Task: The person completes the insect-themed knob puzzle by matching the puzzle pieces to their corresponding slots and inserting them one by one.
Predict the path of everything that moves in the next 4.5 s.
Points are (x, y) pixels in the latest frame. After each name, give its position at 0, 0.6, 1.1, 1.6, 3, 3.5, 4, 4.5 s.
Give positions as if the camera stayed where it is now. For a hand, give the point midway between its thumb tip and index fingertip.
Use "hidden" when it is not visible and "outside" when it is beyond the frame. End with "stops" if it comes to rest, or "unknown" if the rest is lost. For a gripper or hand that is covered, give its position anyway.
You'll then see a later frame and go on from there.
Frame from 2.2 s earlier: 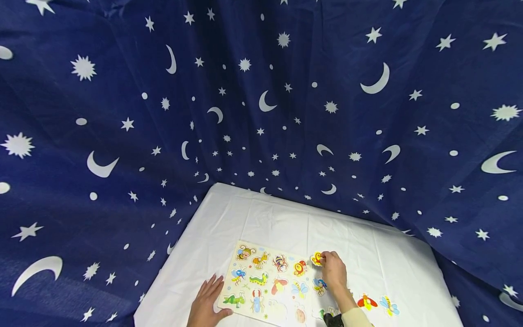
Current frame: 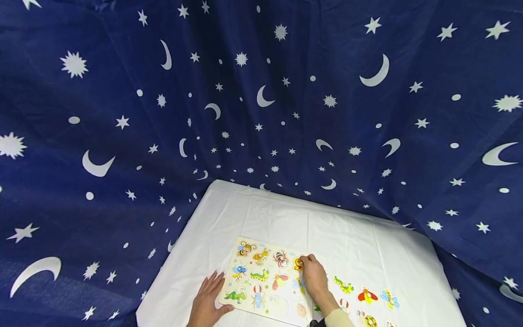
blue fly puzzle piece: (321, 279) (321, 279) (321, 279) (319, 277) (295, 272) (275, 267) (251, 272) (238, 273)
right hand: (306, 264) (315, 265) (326, 278) (327, 283) (305, 275) (283, 273) (258, 279) (246, 280)

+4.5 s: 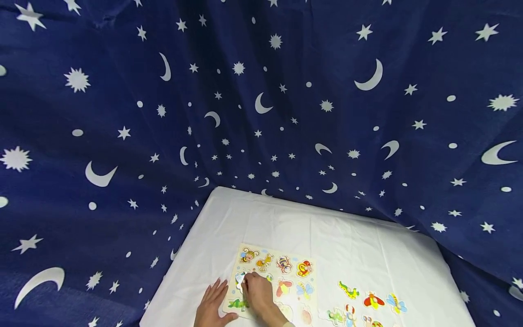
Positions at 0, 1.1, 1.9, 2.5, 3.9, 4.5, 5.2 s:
green caterpillar puzzle piece: (349, 291) (349, 291) (349, 291) (349, 291) (348, 292) (345, 289) (322, 276)
right hand: (249, 286) (245, 282) (260, 289) (292, 286) (364, 299) (358, 297) (334, 282)

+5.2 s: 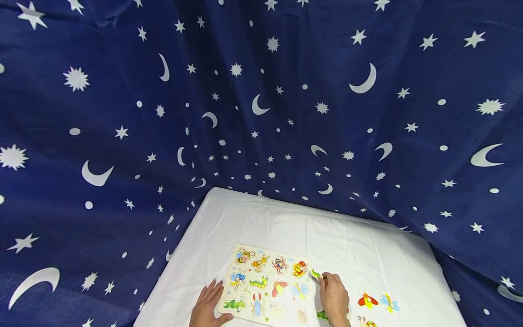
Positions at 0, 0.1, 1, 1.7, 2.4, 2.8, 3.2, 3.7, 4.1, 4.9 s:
green caterpillar puzzle piece: (317, 275) (311, 273) (269, 278) (256, 283) stops
right hand: (329, 281) (322, 279) (279, 279) (264, 287) (263, 288) (266, 287) (287, 281) (312, 277) (361, 284) (380, 298)

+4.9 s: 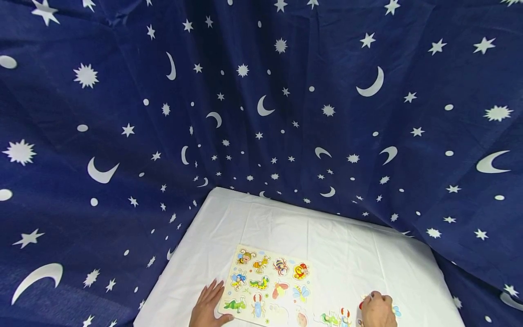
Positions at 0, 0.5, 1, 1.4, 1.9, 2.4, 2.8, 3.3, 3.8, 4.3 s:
red-winged firefly puzzle piece: (363, 304) (368, 302) (366, 302) (358, 297) (325, 283) (311, 278) (299, 279) (282, 287) (277, 290) (278, 289)
right hand: (381, 303) (378, 306) (380, 308) (370, 299) (335, 282) (319, 277) (307, 279) (290, 286) (283, 290) (284, 291)

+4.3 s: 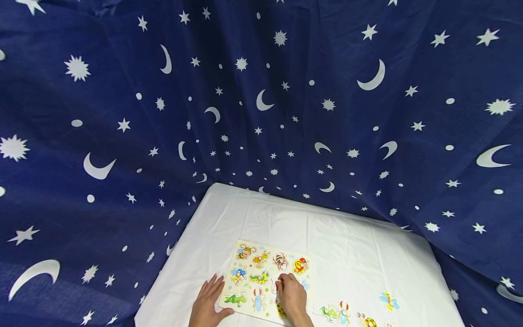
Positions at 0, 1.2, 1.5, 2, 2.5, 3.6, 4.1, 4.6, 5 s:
right hand: (283, 285) (289, 287) (314, 282) (349, 285) (381, 292) (400, 307) unknown

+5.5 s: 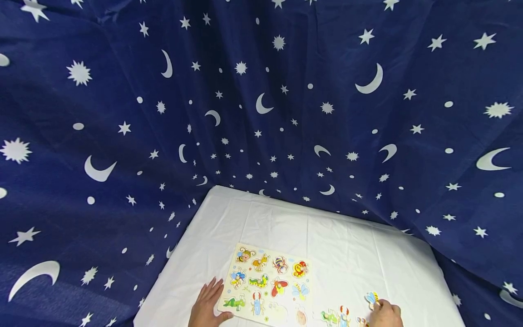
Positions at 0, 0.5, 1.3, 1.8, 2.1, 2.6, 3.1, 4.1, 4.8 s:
light blue dragonfly puzzle piece: (373, 300) (361, 296) (337, 283) (316, 280) (308, 282) (297, 288) stops
right hand: (390, 312) (377, 307) (351, 292) (330, 287) (320, 289) (308, 293) stops

